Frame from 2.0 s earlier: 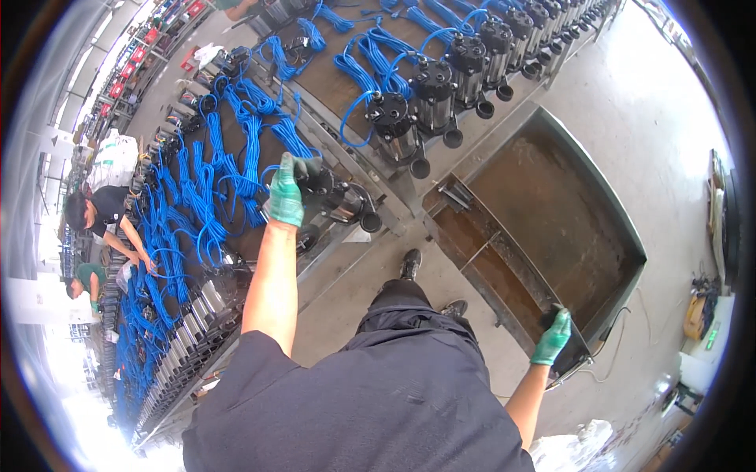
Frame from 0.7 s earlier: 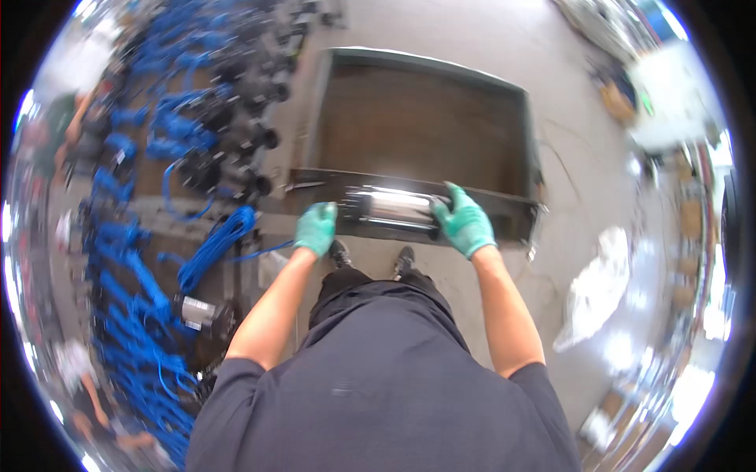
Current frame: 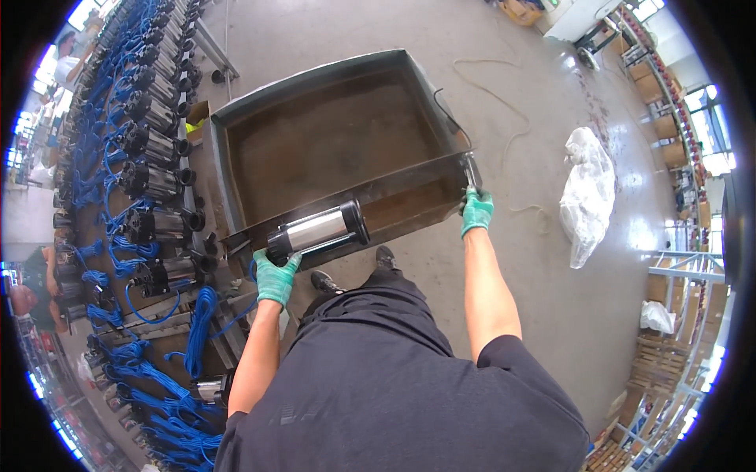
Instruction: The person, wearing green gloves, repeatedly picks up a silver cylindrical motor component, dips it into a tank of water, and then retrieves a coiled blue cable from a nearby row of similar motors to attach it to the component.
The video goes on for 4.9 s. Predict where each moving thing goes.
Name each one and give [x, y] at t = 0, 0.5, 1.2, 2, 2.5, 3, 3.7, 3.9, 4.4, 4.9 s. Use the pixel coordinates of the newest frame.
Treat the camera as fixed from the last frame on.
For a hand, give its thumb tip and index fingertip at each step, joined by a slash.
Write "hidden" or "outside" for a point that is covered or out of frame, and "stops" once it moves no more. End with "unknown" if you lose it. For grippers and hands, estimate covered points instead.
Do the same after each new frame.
right hand: [470, 185]/[471, 187] [404, 215]/[401, 213] [386, 209]/[385, 223] [382, 195]/[382, 216] [387, 200]/[384, 209] [383, 198]/[386, 219] [388, 205]/[385, 210] [389, 205]/[390, 216] [391, 207]/[387, 205] [395, 220]/[386, 207]

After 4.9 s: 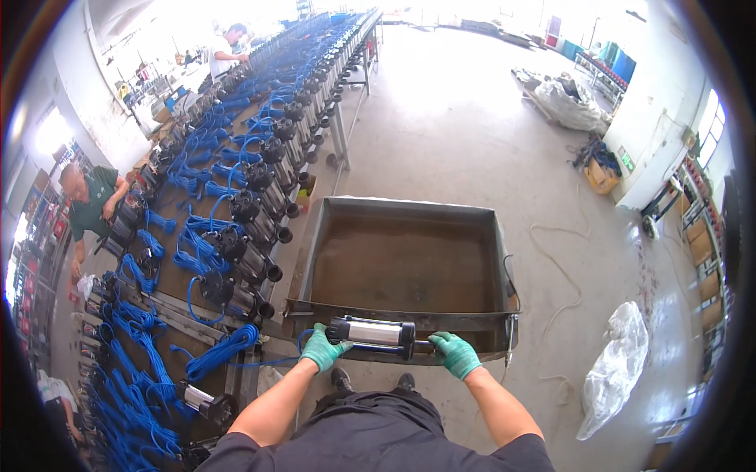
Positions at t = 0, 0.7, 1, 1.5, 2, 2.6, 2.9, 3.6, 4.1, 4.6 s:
air inflator gun with hose: [512, 334] [512, 334] [512, 334] [508, 329] [454, 355] [450, 354] [451, 354] [509, 333] stops
left hand: [352, 345]/[330, 329] [341, 336]/[322, 324] [341, 336]/[321, 324] [341, 339]/[322, 327] [342, 340]/[320, 326] [345, 342]/[321, 326] [344, 341]/[321, 324] [342, 343]/[320, 328] [293, 319]/[289, 305] [298, 317]/[297, 316]
right hand: [435, 351]/[433, 338] [429, 326]/[425, 341] [467, 331]/[475, 327] [503, 314]/[518, 309] [454, 337]/[446, 338] [448, 337]/[445, 340] [449, 336]/[445, 340] [509, 316]/[514, 317] [472, 306]/[477, 303] [402, 313]/[406, 311]

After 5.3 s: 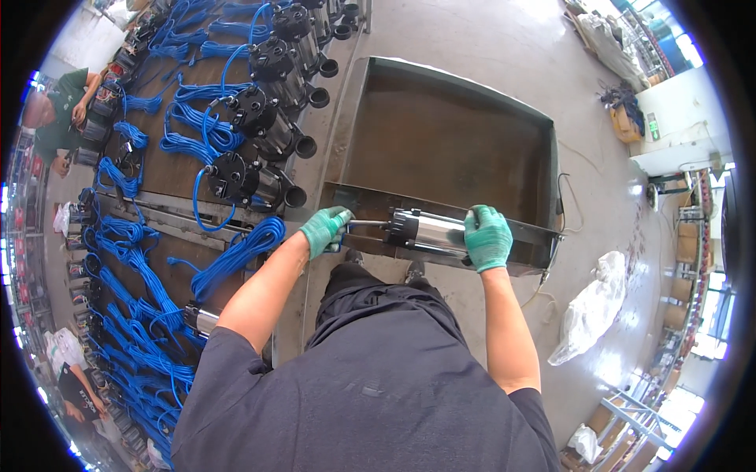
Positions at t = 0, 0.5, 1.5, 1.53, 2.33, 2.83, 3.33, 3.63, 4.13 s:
silver cylindrical pump motor with blue cable: [441, 234] [418, 228] [423, 222] stops
straight metal air fitting: [367, 223] [361, 220] [367, 217] [368, 217] [363, 211] [355, 206] [368, 214] [365, 212] [362, 214]
left hand: [352, 213]/[355, 220] [341, 225]/[346, 205] [341, 200]/[347, 198] [341, 195]/[347, 196] [340, 198]/[337, 203] [330, 201]/[328, 193] [343, 204]/[341, 196] [342, 209]/[334, 204] [345, 210]/[338, 209]
right hand: [472, 212]/[475, 211] [458, 214]/[462, 216] [457, 209]/[462, 210] stops

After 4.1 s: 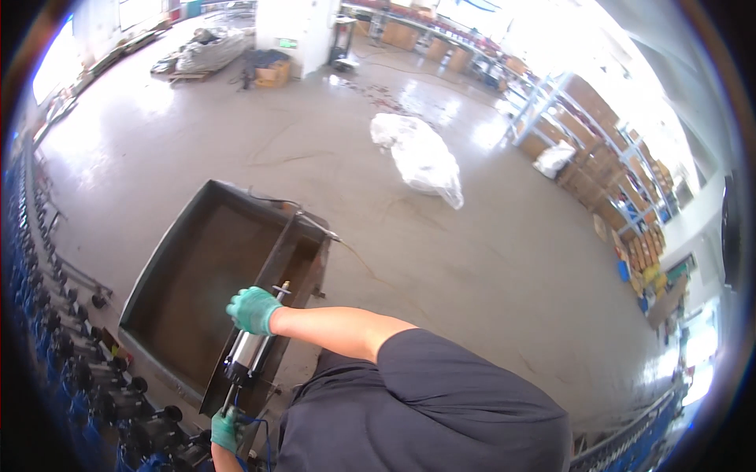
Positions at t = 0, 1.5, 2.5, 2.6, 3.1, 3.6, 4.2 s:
air inflator gun with hose: [315, 224] [315, 224] [315, 224] [318, 230] [250, 371] [240, 430] [234, 430]
left hand: [234, 404]/[233, 408] [241, 401]/[234, 401] [238, 429]/[218, 431] [242, 429]/[223, 429] [217, 367]/[223, 357] [210, 419]/[224, 421] [216, 407]/[229, 412]
right hand: [238, 320]/[241, 314] [246, 313]/[249, 307] [335, 228]/[343, 222] [325, 238]/[332, 238] [284, 383]/[275, 378] [253, 320]/[249, 316] [249, 312]/[249, 310]

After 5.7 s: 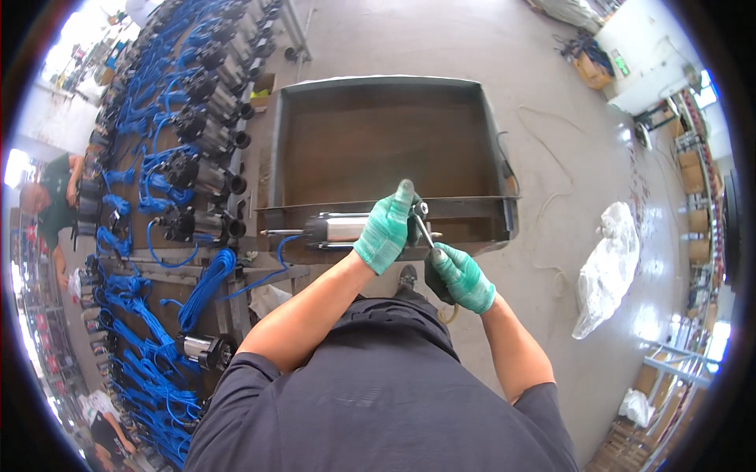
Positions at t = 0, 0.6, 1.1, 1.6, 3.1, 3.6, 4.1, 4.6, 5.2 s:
silver cylindrical pump motor with blue cable: [350, 229] [350, 229] [350, 229] [350, 229] [350, 229] [360, 228] [389, 164] [372, 175] [364, 173]
straight metal air fitting: [281, 232] [281, 232] [281, 232] [281, 232] [281, 232] [289, 232] [319, 169] [325, 178] [318, 179]
air inflator gun with hose: [424, 229] [499, 262] [542, 254] [540, 245] [512, 227] stops
left hand: [407, 178]/[419, 214] [516, 215]/[513, 262] [573, 236]/[552, 229] [554, 203]/[545, 242] [292, 272]/[279, 269] [268, 276]/[266, 286] [291, 210]/[289, 206] [307, 188]/[307, 187] [301, 189]/[298, 195]
right hand: [435, 252]/[425, 264] [520, 246]/[518, 252] [592, 216]/[559, 243] [573, 222]/[551, 238] [481, 196]/[491, 187] [418, 212]/[414, 214] [435, 149]/[437, 144] [403, 167]/[404, 158] [405, 166]/[405, 153]

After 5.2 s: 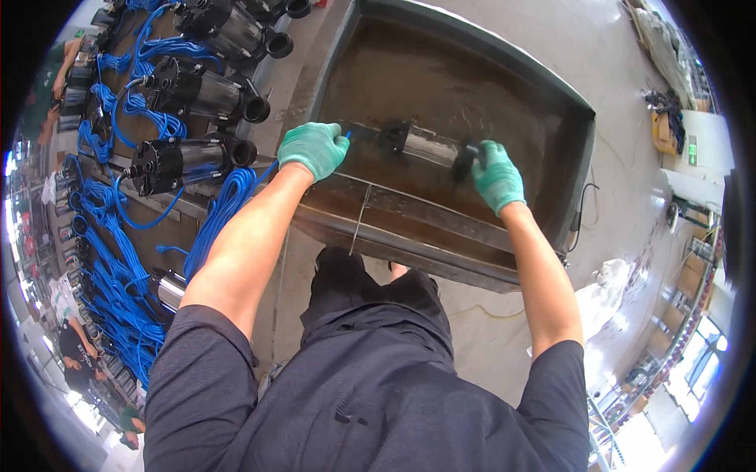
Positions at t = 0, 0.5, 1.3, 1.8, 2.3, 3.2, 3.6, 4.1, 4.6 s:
metal T-handle air fitting: [482, 176] [482, 176] [482, 176] [482, 176] [482, 176] [482, 176] [482, 176] [481, 179] [465, 188]
left hand: [341, 137]/[334, 140] [339, 136]/[330, 137] [330, 134]/[324, 136] [330, 133]/[324, 136] [329, 133]/[323, 135] [324, 134]/[321, 132] [391, 138]/[395, 127] [453, 155]/[445, 153] [431, 155]/[422, 152]
right hand: [479, 159]/[484, 143] [549, 207]/[549, 206] [544, 203]/[543, 208] [544, 204]/[543, 209] [544, 204]/[543, 207] stops

